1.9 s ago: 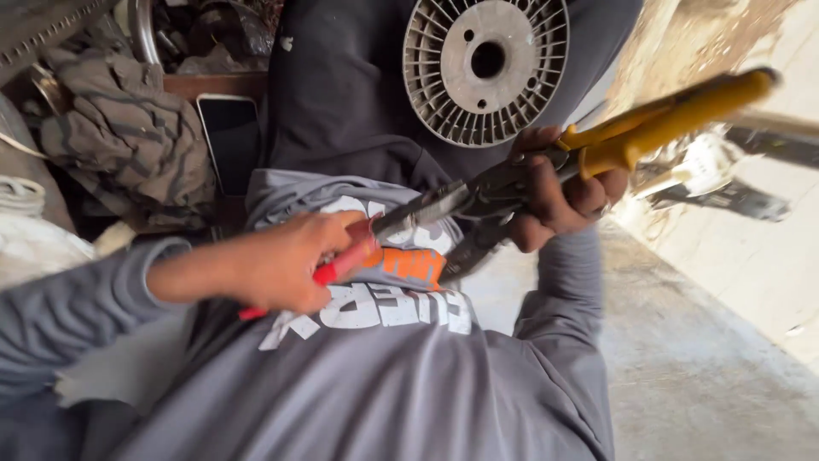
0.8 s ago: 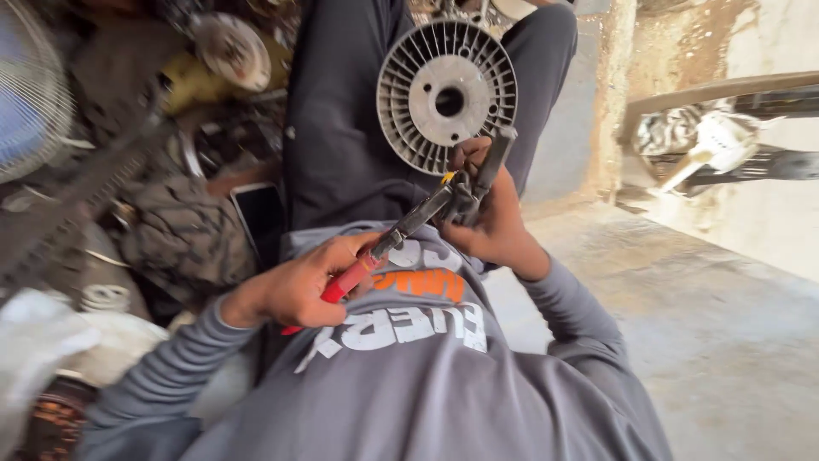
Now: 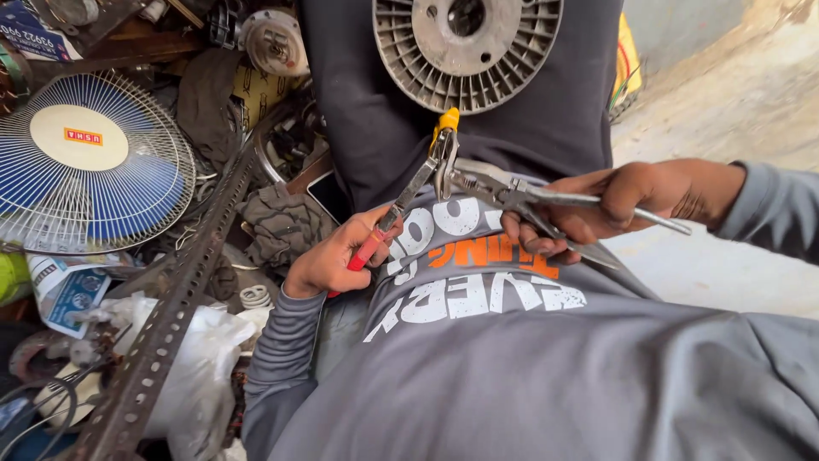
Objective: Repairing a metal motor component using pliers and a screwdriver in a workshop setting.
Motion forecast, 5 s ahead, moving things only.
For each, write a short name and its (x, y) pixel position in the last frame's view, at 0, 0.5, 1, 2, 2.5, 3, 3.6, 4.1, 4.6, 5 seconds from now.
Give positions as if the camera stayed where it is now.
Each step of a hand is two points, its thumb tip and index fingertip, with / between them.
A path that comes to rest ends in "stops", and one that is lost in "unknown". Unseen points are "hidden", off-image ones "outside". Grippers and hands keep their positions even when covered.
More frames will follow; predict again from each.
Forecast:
red-handled pliers: (383, 228) (384, 225) (387, 221) (400, 227) (392, 225) (389, 224) (396, 229) (394, 203) (421, 150) (365, 102)
yellow-handled tin snips: (445, 141) (447, 141) (448, 136) (458, 135) (447, 138) (447, 138) (451, 142) (468, 165) (464, 186) (539, 142)
bare steel pliers: (537, 205) (533, 206) (526, 212) (535, 196) (515, 204) (511, 205) (521, 212) (542, 221) (590, 172) (570, 128)
left hand: (364, 274)/(372, 257) (367, 274)/(361, 257) (374, 264)/(376, 248) (389, 271)/(380, 262) (378, 273)/(369, 258) (377, 274)/(371, 258) (385, 277)/(378, 264) (402, 254)/(387, 248) (480, 207)/(435, 206) (455, 170)/(403, 166)
right hand: (634, 232)/(513, 243) (625, 245)/(520, 245) (618, 269)/(499, 246) (579, 252)/(535, 232) (590, 240)/(519, 232) (601, 234)/(519, 235) (565, 254)/(504, 228) (563, 258)/(522, 221) (607, 235)/(590, 199) (514, 186)/(521, 107)

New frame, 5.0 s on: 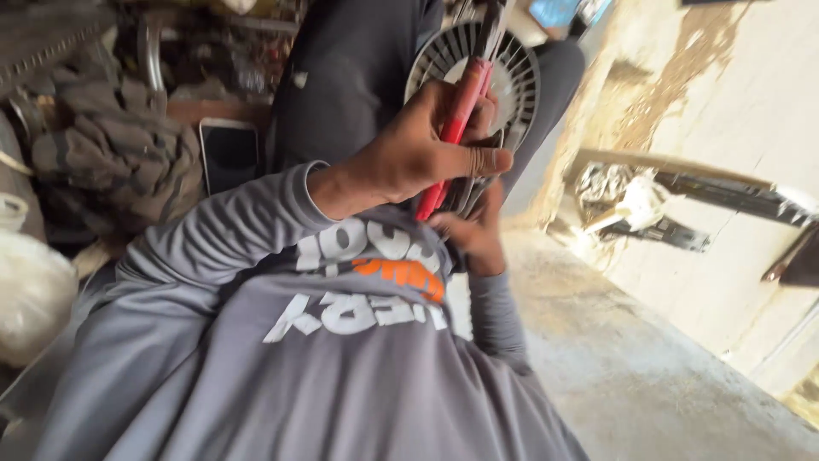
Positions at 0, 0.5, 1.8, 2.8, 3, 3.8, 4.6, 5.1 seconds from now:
red-handled pliers: (473, 77) (393, 72) (467, 66) (469, 80) (481, 89) (418, 161) (413, 208) (419, 203)
yellow-handled tin snips: (467, 192) (470, 173) (491, 143) (495, 143) (505, 157) (481, 177) (468, 162) (474, 157)
bare steel pliers: (509, 194) (520, 146) (534, 142) (563, 153) (580, 156) (575, 164) (573, 161) (579, 159)
left hand: (510, 171)/(449, 143) (421, 149)/(382, 146) (485, 142)/(490, 116) (488, 146)/(485, 135) (495, 156)/(496, 140) (408, 229)/(396, 196) (389, 273)/(402, 233) (399, 243)/(407, 194)
right hand: (433, 214)/(465, 162) (456, 191)/(489, 142) (450, 149)/(484, 123) (511, 154)/(535, 143) (512, 159)/(540, 147) (507, 193)/(543, 169) (503, 187)/(537, 164) (507, 182)/(544, 158)

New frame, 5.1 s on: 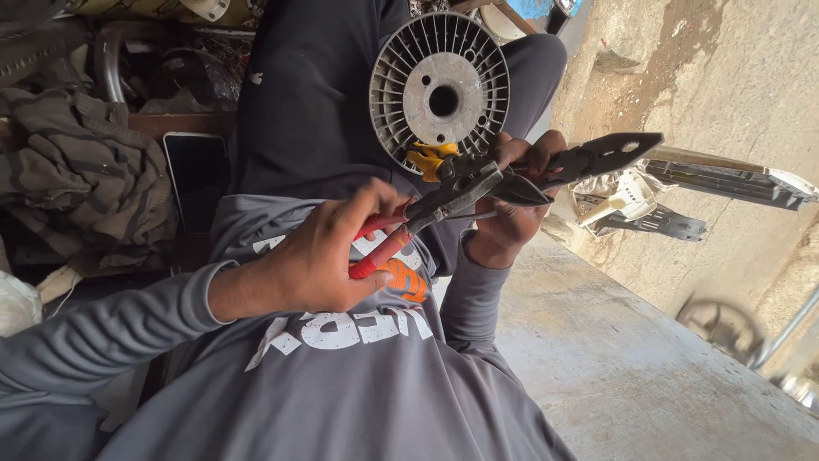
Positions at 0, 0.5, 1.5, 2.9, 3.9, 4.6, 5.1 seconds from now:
red-handled pliers: (407, 222) (367, 218) (319, 211) (321, 219) (322, 221) (322, 218) (317, 225)
yellow-handled tin snips: (461, 169) (452, 169) (426, 154) (426, 161) (415, 160) (427, 163) (418, 166)
bare steel pliers: (569, 164) (533, 163) (458, 234) (455, 239) (437, 248) (453, 247) (440, 255)
left hand: (390, 265)/(393, 213) (339, 280)/(351, 242) (284, 276)/(321, 233) (289, 281)/(327, 238) (289, 281)/(328, 240) (289, 280)/(325, 240) (288, 283)/(340, 233)
right hand: (497, 194)/(534, 165) (469, 188)/(508, 162) (508, 292)/(437, 265) (512, 293)/(443, 271) (446, 291)/(423, 250) (509, 293)/(447, 281) (473, 309)/(429, 276)

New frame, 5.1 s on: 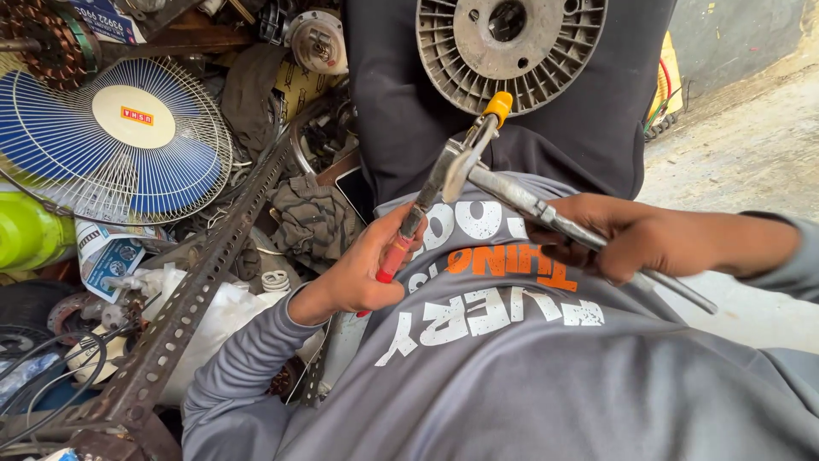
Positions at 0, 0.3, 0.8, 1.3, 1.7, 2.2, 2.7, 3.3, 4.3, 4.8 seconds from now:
red-handled pliers: (407, 230) (409, 227) (426, 230) (421, 236) (425, 228) (450, 251) (459, 262) (466, 270) (372, 214) (392, 221)
yellow-handled tin snips: (482, 132) (479, 125) (499, 130) (494, 130) (495, 129) (502, 158) (521, 170) (545, 169) (437, 113) (453, 123)
bare steel pliers: (550, 218) (577, 174) (582, 210) (591, 220) (606, 185) (585, 205) (612, 209) (624, 222) (522, 204) (531, 210)
left hand: (397, 286)/(431, 230) (396, 289)/(418, 242) (406, 287)/(442, 206) (405, 285)/(435, 202) (405, 279)/(438, 223) (437, 276)/(440, 239) (447, 284)/(442, 250) (450, 298)/(433, 246) (363, 268)/(380, 231) (380, 271)/(412, 213)
right hand: (615, 274)/(543, 244) (592, 248)/(586, 198) (688, 255)/(581, 247) (665, 279)/(601, 254) (622, 202)/(619, 177) (490, 224)/(559, 156) (542, 218)/(578, 179) (568, 199)/(591, 178) (607, 248)/(509, 247) (617, 245)/(551, 239)

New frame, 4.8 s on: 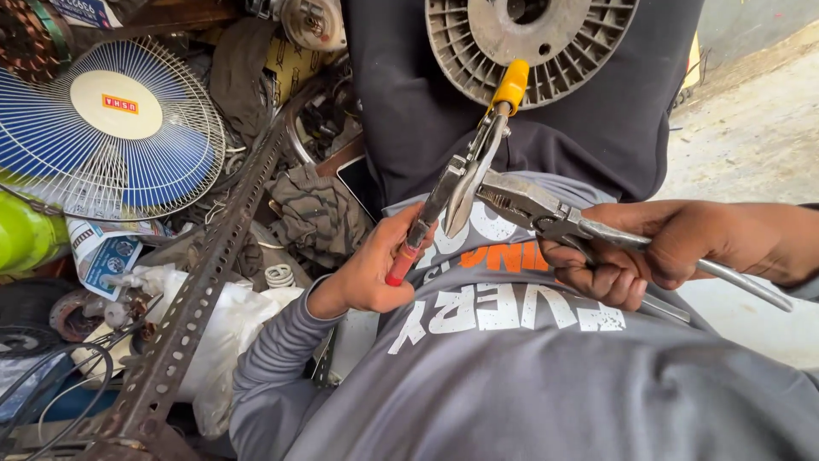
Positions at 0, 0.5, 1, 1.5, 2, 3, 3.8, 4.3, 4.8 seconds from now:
red-handled pliers: (420, 230) (426, 228) (431, 225) (437, 231) (438, 234) (510, 256) (526, 263) (535, 256) (489, 249)
yellow-handled tin snips: (493, 128) (503, 124) (513, 121) (515, 129) (515, 133) (588, 164) (587, 155) (592, 143) (535, 144)
bare steel pliers: (576, 228) (599, 192) (600, 224) (595, 233) (593, 242) (705, 215) (681, 249) (681, 237) (632, 189)
left hand: (408, 285)/(442, 222) (411, 289)/(453, 212) (414, 284)/(449, 203) (419, 286)/(456, 210) (420, 287)/(455, 211) (485, 297)/(506, 249) (507, 283)/(493, 227) (506, 252)/(496, 213) (476, 272)/(474, 235)
right hand: (673, 272)/(598, 260) (627, 204)/(644, 181) (689, 273)/(606, 258) (700, 279)/(600, 267) (680, 297)/(596, 273) (585, 184)/(670, 165) (557, 197)/(648, 188) (570, 187)/(659, 190) (539, 206)/(601, 156)

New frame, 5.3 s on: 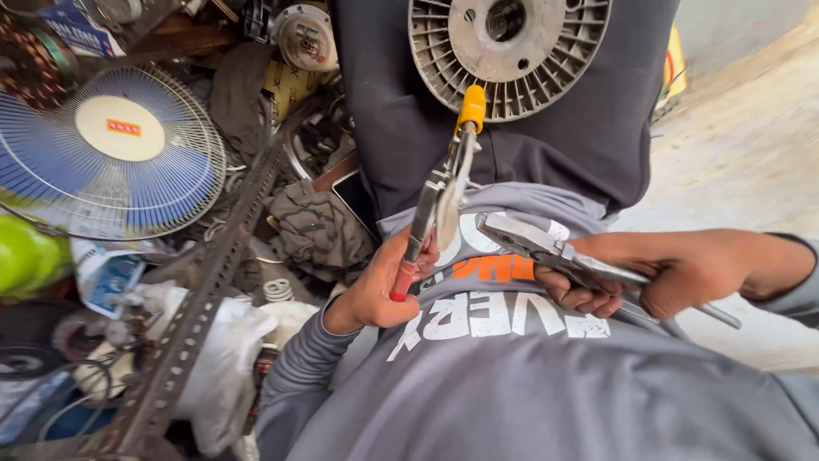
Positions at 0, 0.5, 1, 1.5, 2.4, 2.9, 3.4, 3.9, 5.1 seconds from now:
red-handled pliers: (415, 247) (425, 250) (429, 244) (428, 248) (436, 248) (438, 250) (425, 245) (435, 242) (462, 182)
yellow-handled tin snips: (465, 143) (479, 149) (482, 147) (477, 149) (491, 148) (494, 149) (479, 149) (489, 144) (584, 143)
bare steel pliers: (573, 261) (570, 248) (566, 247) (585, 210) (595, 251) (586, 244) (577, 240) (581, 245) (697, 170)
left hand: (412, 303)/(432, 259) (420, 302)/(439, 259) (426, 294)/(444, 238) (419, 303)/(453, 233) (429, 300)/(461, 230) (428, 299)/(462, 232) (417, 301)/(437, 260) (427, 293)/(446, 215) (508, 241)/(456, 163)
right hand: (668, 309)/(565, 304) (669, 304)/(554, 286) (603, 304)/(548, 272) (609, 235)/(605, 196) (675, 308)/(572, 279) (615, 288)/(599, 245) (637, 296)/(546, 265) (625, 303)/(561, 276) (676, 170)/(707, 162)

